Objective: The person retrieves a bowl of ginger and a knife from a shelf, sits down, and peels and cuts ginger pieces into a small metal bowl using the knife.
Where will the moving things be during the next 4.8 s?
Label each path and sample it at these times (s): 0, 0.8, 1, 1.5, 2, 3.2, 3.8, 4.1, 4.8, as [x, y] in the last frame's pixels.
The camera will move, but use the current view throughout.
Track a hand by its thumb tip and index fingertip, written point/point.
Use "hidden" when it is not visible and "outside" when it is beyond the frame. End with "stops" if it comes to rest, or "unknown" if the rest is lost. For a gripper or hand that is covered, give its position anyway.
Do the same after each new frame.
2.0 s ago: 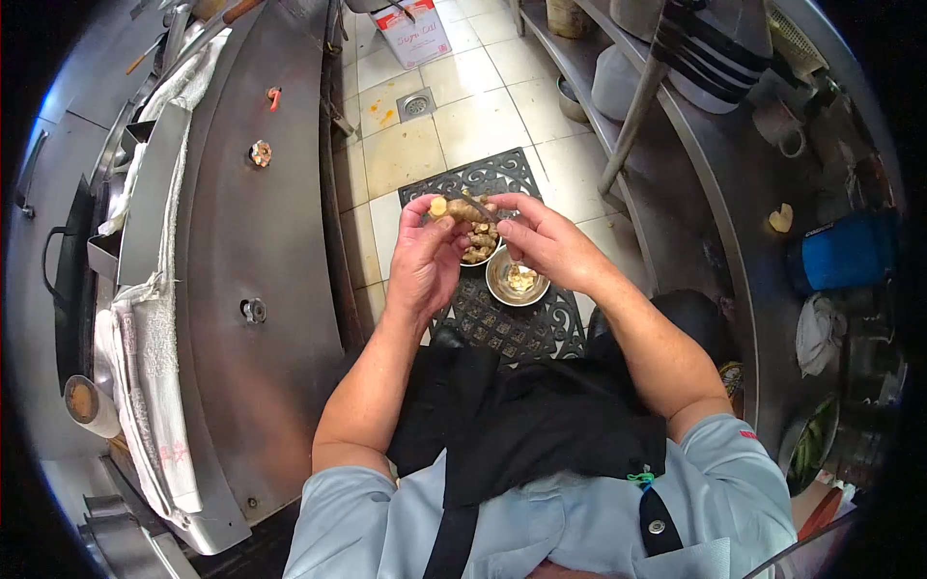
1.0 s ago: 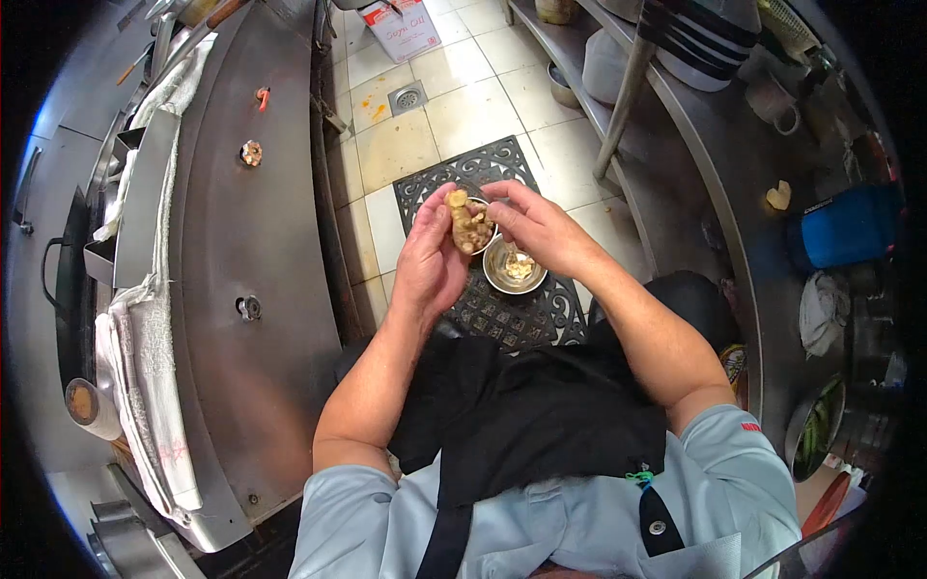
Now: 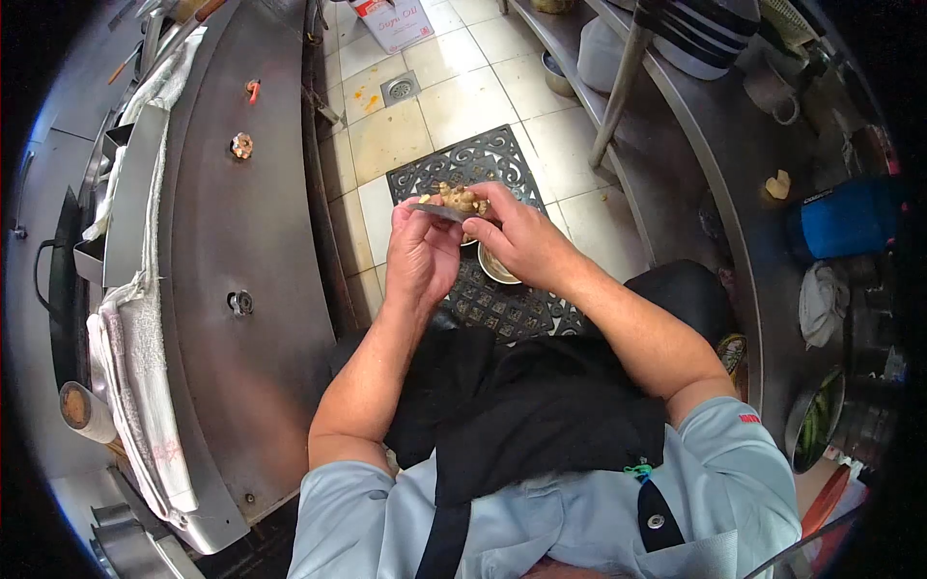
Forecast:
knobby piece of ginger root: [452, 200] [453, 199] [456, 202] [475, 202] [472, 206] [433, 203] [453, 201] stops
small steel knife: [458, 216] [472, 197] [479, 196] [486, 209] [492, 221] hidden [457, 218] [458, 221] [466, 217]
left hand: [430, 202]/[422, 196] [445, 201]/[447, 186] [459, 210]/[445, 191] [467, 209]/[462, 201] [466, 208]/[461, 201] [410, 191]/[427, 173] [428, 197]/[439, 173] stops
right hand: [471, 224]/[475, 194] [484, 209]/[477, 197] [485, 203]/[476, 197] [495, 198]/[493, 198] [490, 195]/[485, 200] [497, 201]/[496, 191] [471, 227]/[471, 195] [471, 227]/[467, 204] [479, 223]/[467, 203]

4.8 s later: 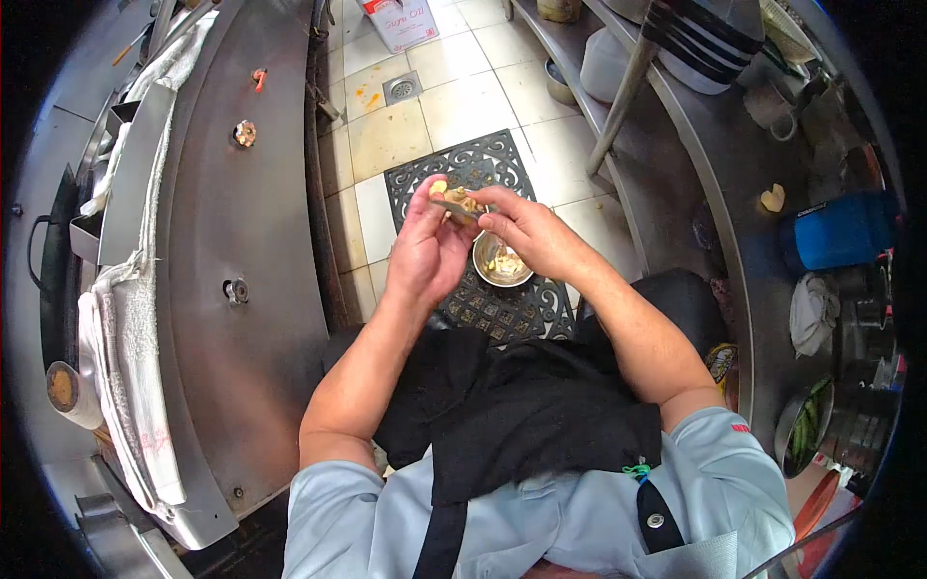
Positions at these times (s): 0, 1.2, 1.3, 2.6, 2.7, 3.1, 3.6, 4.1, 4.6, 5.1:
knobby piece of ginger root: [458, 201] [447, 206] [434, 202] [446, 218] [446, 218] [447, 221] [448, 221] [439, 222] [456, 215] [446, 206]
small steel knife: [469, 216] [495, 198] [500, 218] [450, 230] [451, 230] [451, 226] [453, 215] [466, 213] [469, 208] [490, 196]
left hand: [434, 196]/[441, 176] [427, 189]/[434, 175] [413, 186]/[422, 178] [433, 194]/[449, 192] [431, 195]/[447, 193] [426, 195]/[448, 195] [427, 198]/[440, 192] [428, 196]/[450, 190] [440, 194]/[457, 189] [438, 190]/[462, 183]
right hand: [482, 222]/[471, 202] [499, 204]/[493, 202] [504, 224]/[507, 220] [467, 237]/[462, 198] [467, 237]/[461, 198] [467, 232]/[460, 200] [469, 229]/[472, 226] [483, 222]/[486, 222] [482, 217]/[485, 222] [500, 201]/[505, 201]

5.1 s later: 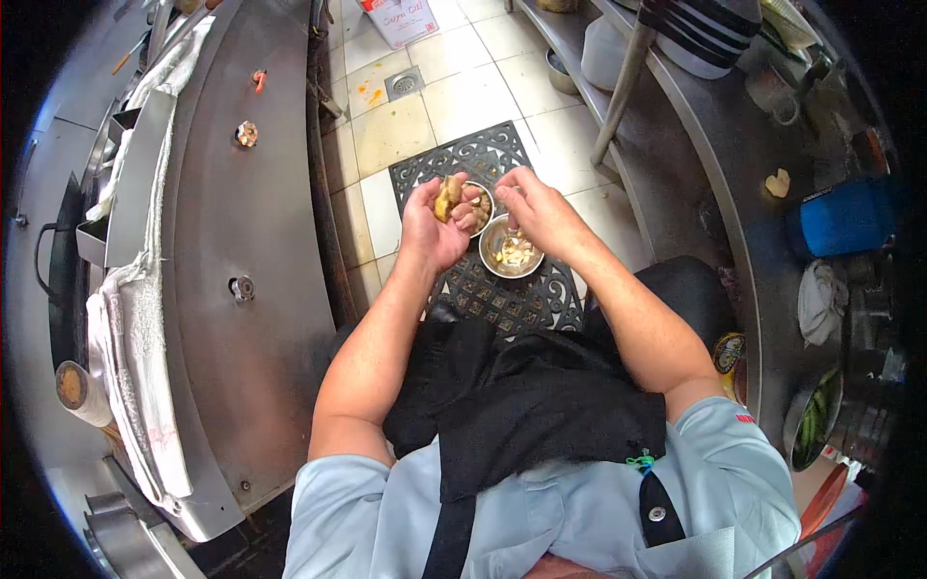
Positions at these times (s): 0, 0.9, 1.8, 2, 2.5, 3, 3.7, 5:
knobby piece of ginger root: [448, 198] [463, 193] [469, 199] [467, 199] [465, 209] [473, 196] [422, 197] [489, 195]
small steel knife: [491, 187] [495, 181] [467, 205] [466, 203] [471, 203] [482, 181] [481, 192] [515, 180]
left hand: [440, 183]/[463, 175] [449, 184]/[466, 167] [451, 187]/[468, 172] [449, 186]/[468, 171] [451, 192]/[466, 174] [464, 192]/[466, 169] [407, 181]/[430, 172] [493, 207]/[484, 193]
right hand: [501, 191]/[506, 191] [498, 188]/[494, 173] [479, 218]/[474, 176] [479, 216]/[473, 175] [481, 214]/[471, 184] [492, 195]/[480, 179] [492, 201]/[480, 201] [495, 181]/[499, 179]

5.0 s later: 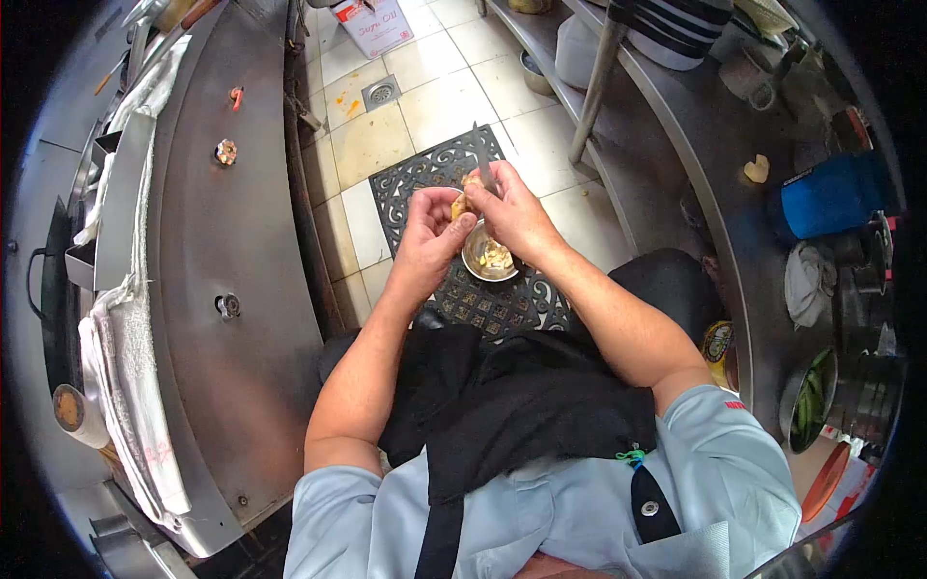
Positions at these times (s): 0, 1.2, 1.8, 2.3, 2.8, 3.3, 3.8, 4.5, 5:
knobby piece of ginger root: [463, 200] [472, 206] [442, 201] [447, 199] [442, 201] [447, 209] [435, 198] stops
small steel knife: [490, 184] [499, 208] [464, 199] [451, 208] [451, 205] [457, 195] [469, 206] [445, 199] [442, 206]
left hand: [468, 211]/[459, 199] [448, 204]/[458, 194] [440, 197]/[433, 194] [442, 206]/[442, 191] [443, 209]/[439, 197] [454, 209]/[451, 195] [423, 198]/[430, 180] [420, 198]/[427, 177] [424, 202]/[422, 183]
right hand: [469, 186]/[473, 183] [479, 190]/[472, 200] [473, 203]/[463, 192] [465, 217]/[455, 190] [465, 213]/[452, 192] [466, 200]/[456, 195] [478, 215]/[467, 193] [462, 206]/[454, 174] [457, 215]/[448, 188]

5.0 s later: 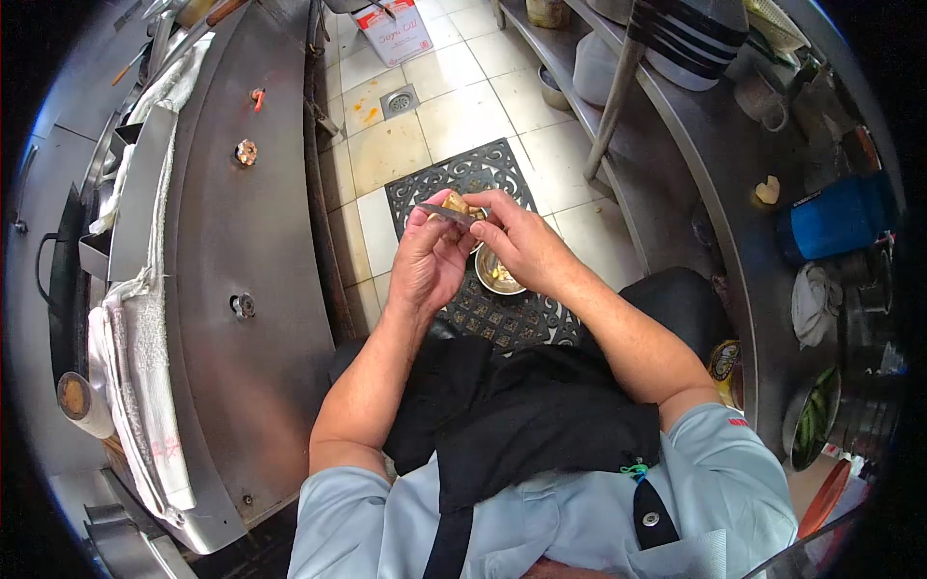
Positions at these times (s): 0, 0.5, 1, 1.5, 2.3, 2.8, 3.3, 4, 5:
small steel knife: [463, 219] [465, 219] [485, 205] [468, 222] [476, 209] [468, 219] [480, 208] [468, 219] [462, 220]
left hand: [445, 214]/[444, 194] [448, 217]/[445, 195] [437, 213]/[443, 190] [452, 218]/[460, 196] [454, 217]/[455, 194] [446, 215]/[451, 190] [464, 229]/[467, 199] [451, 217]/[454, 196] [443, 212]/[448, 191]
right hand: [478, 228]/[470, 201] [479, 227]/[466, 209] [495, 216]/[473, 192] [481, 232]/[465, 201] [487, 218]/[468, 197] [483, 229]/[471, 191] [487, 217]/[476, 200] [484, 229]/[473, 198] [481, 230]/[469, 197]

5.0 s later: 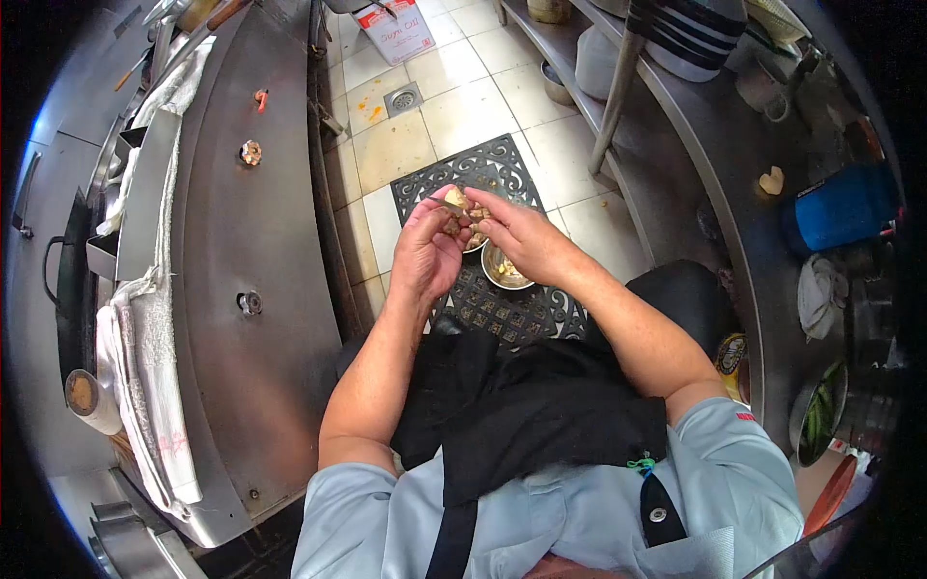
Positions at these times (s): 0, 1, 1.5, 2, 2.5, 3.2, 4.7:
knobby piece of ginger root: [455, 206] [458, 213] [475, 226] [465, 222] [479, 233] [464, 215] [463, 218]
small steel knife: [465, 214] [468, 212] [480, 209] [483, 212] [492, 216] [472, 221] [478, 213]
left hand: [446, 207]/[450, 187] [460, 217]/[451, 206] [482, 230]/[475, 215] [460, 222]/[467, 202] [467, 221]/[481, 216] [470, 220]/[472, 202] [467, 219]/[467, 203]
right hand: [484, 224]/[472, 192] [486, 223]/[472, 199] [488, 219]/[476, 199] [490, 221]/[479, 204] [497, 223]/[493, 218] [484, 228]/[469, 209] [484, 221]/[474, 212]

